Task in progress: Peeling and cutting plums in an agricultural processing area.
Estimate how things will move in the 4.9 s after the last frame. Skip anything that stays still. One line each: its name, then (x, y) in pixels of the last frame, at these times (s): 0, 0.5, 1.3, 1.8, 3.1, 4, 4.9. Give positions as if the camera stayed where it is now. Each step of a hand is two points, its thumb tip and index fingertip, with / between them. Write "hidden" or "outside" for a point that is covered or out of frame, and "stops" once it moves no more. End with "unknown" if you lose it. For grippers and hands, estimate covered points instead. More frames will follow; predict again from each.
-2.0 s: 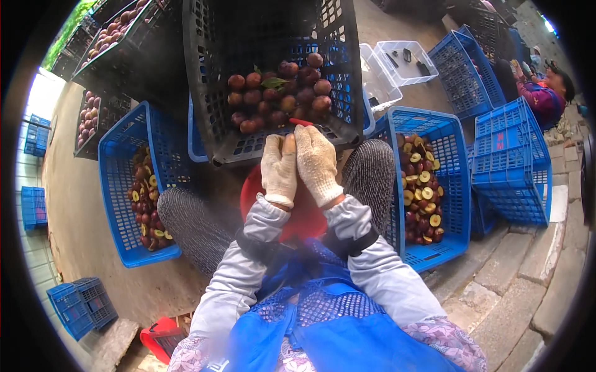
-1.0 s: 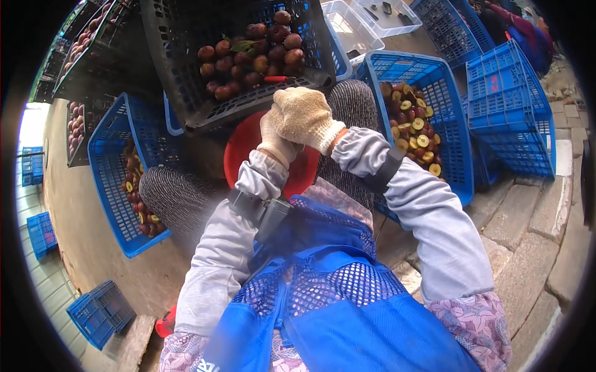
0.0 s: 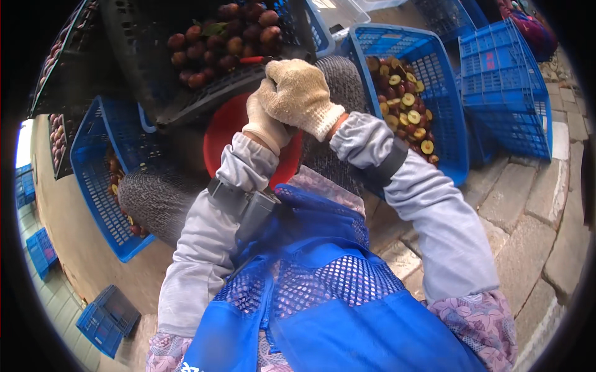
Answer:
red-handled curved knife: (250, 60) (250, 60) (250, 60) (250, 60) (253, 65) (240, 56) (288, 101)
glossy red and yellow plum: (276, 94) (289, 83) (291, 91) (282, 91) (193, 114) (195, 115) (220, 117)
left hand: (280, 86)/(291, 81) (276, 73)/(287, 69) (320, 113)/(311, 88) (287, 87)/(288, 80) (169, 111)/(197, 100) (169, 111)/(199, 101) (182, 117)/(237, 102)
right hand: (266, 83)/(275, 81) (283, 68)/(291, 69) (283, 83)/(290, 79) (273, 73)/(278, 72) (259, 65)/(265, 61) (279, 60)/(281, 61) (293, 133)/(277, 109)

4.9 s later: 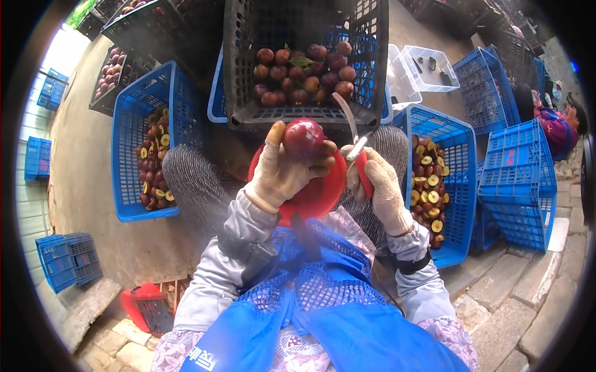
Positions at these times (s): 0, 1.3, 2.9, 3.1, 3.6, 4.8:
red-handled curved knife: (358, 149) (329, 160) (340, 172) (339, 171) (342, 172) (346, 182)
glossy red and yellow plum: (304, 139) (305, 143) (329, 154) (328, 152) (326, 157) (328, 159)
left hand: (272, 122)/(321, 133) (275, 127)/(323, 133) (320, 149)/(337, 143) (332, 157)/(335, 142) (338, 171)/(337, 147) (334, 188)/(322, 135)
right hand: (358, 173)/(349, 151) (336, 176)/(329, 176) (346, 184)/(335, 167) (343, 183)/(332, 172) (340, 190)/(334, 180) (350, 198)/(344, 186)

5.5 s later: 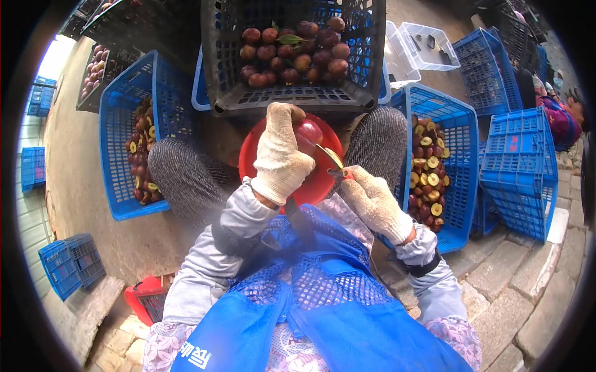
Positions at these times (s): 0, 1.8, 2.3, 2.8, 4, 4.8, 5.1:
red-handled curved knife: (338, 168) hidden (316, 70) stops
glossy red and yellow plum: (306, 138) (252, 107) (272, 97) (297, 116) (310, 122) (282, 102) (277, 89)
left hand: (310, 161)/(299, 119) (225, 93)/(252, 92) (263, 90)/(274, 88) (306, 118)/(304, 112) (285, 103)/(303, 94) (276, 86)/(283, 92) (271, 77)/(276, 81)
right hand: (345, 184)/(341, 176) (309, 66)/(307, 58) (269, 80)/(278, 89) (285, 106)/(293, 107) (328, 109)/(315, 100) (290, 84)/(292, 93) (276, 74)/(280, 79)

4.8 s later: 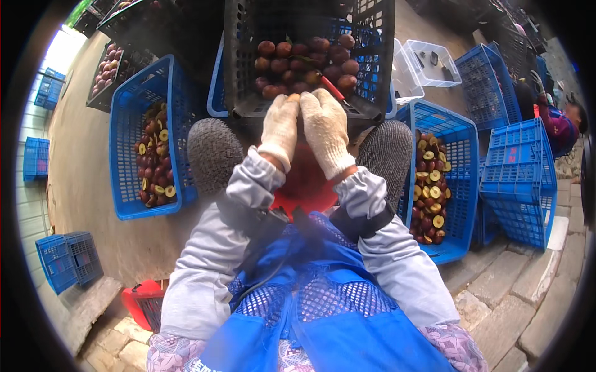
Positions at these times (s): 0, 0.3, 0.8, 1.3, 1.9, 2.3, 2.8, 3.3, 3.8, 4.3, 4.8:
red-handled curved knife: (329, 86) (329, 86) (329, 86) (329, 86) (329, 86) (329, 86) (329, 86) (329, 86) (329, 86) (339, 73) (348, 64)
glossy red and yellow plum: (299, 112) (293, 99) (295, 95) (299, 95) (297, 97) (298, 99) (316, 120) (297, 144) (429, 157) hidden hidden
plum half without pit: hidden hidden hidden hidden hidden hidden (376, 116) (231, 55) hidden hidden hidden
left hand: (294, 97)/(299, 102) (288, 88)/(292, 92) (293, 81)/(305, 82) (294, 85)/(297, 83) (309, 102)/(319, 102) (316, 108)/(324, 104) (307, 91)/(330, 107) (275, 122)/(302, 125) (350, 105)/(373, 120) (285, 59)/(278, 62) (274, 69)/(279, 73)
right hand: (308, 95)/(308, 104) (294, 85)/(297, 91) (290, 82)/(297, 86) (294, 79)/(300, 88) (285, 89)/(297, 89) (285, 95)/(289, 94) (387, 87)/(364, 95) (288, 47)/(280, 39) (422, 163)/(433, 142) (328, 92)/(332, 87) (333, 82)/(331, 83)

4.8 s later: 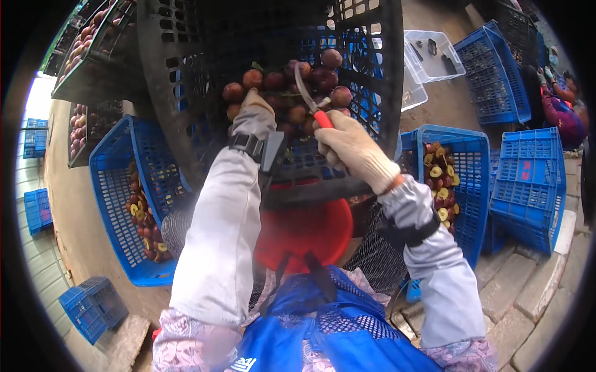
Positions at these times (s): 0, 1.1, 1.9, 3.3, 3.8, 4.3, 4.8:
red-handled curved knife: (317, 112) (362, 250) (332, 266) (326, 273) (318, 257) (363, 289) (317, 279)
dusty purple plum: hidden (323, 242) (306, 252) (295, 260) (287, 261) (290, 261) (292, 269)
left hand: (226, 95)/(234, 96) (316, 248)/(315, 208) (315, 254)/(303, 231) (294, 263)/(284, 236) (302, 260)/(275, 237) (261, 268)/(283, 238) (276, 278)/(284, 242)
right hand: (301, 142)/(298, 137) (348, 260)/(356, 235) (334, 270)/(339, 258) (323, 278)/(332, 266) (313, 264)/(314, 254) (367, 276)/(340, 296) (322, 285)/(318, 280)

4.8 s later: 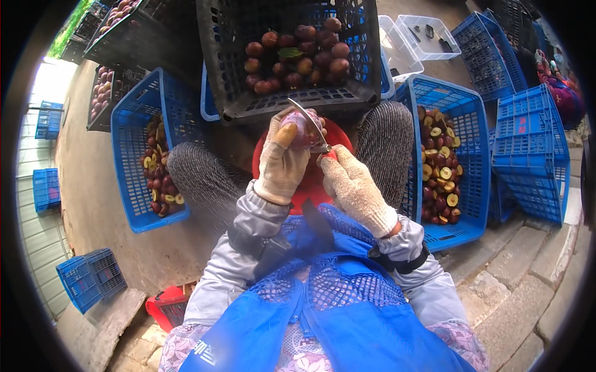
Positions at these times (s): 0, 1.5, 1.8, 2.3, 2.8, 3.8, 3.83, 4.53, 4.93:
red-handled curved knife: (320, 147) (337, 160) (336, 156) (336, 159) (335, 161) (324, 81) stops
dusty purple plum: (300, 129) (321, 148) (319, 146) (310, 148) (299, 145) (277, 105) (279, 105) (302, 122) (320, 130)
left hand: (285, 125)/(298, 108) (338, 169)/(327, 135) (328, 156)/(326, 131) (328, 169)/(313, 127) (314, 168)/(294, 122) (261, 94)/(273, 94) (262, 92)/(272, 91) (291, 107)/(300, 107) (324, 125)/(328, 118)
right hand: (325, 162)/(323, 165) (335, 171)/(335, 173) (335, 166)/(333, 168) (335, 170)/(343, 170) (333, 175)/(343, 172) (291, 87)/(291, 83) (284, 93)/(284, 88) (294, 104)/(302, 107) (312, 121)/(319, 119)

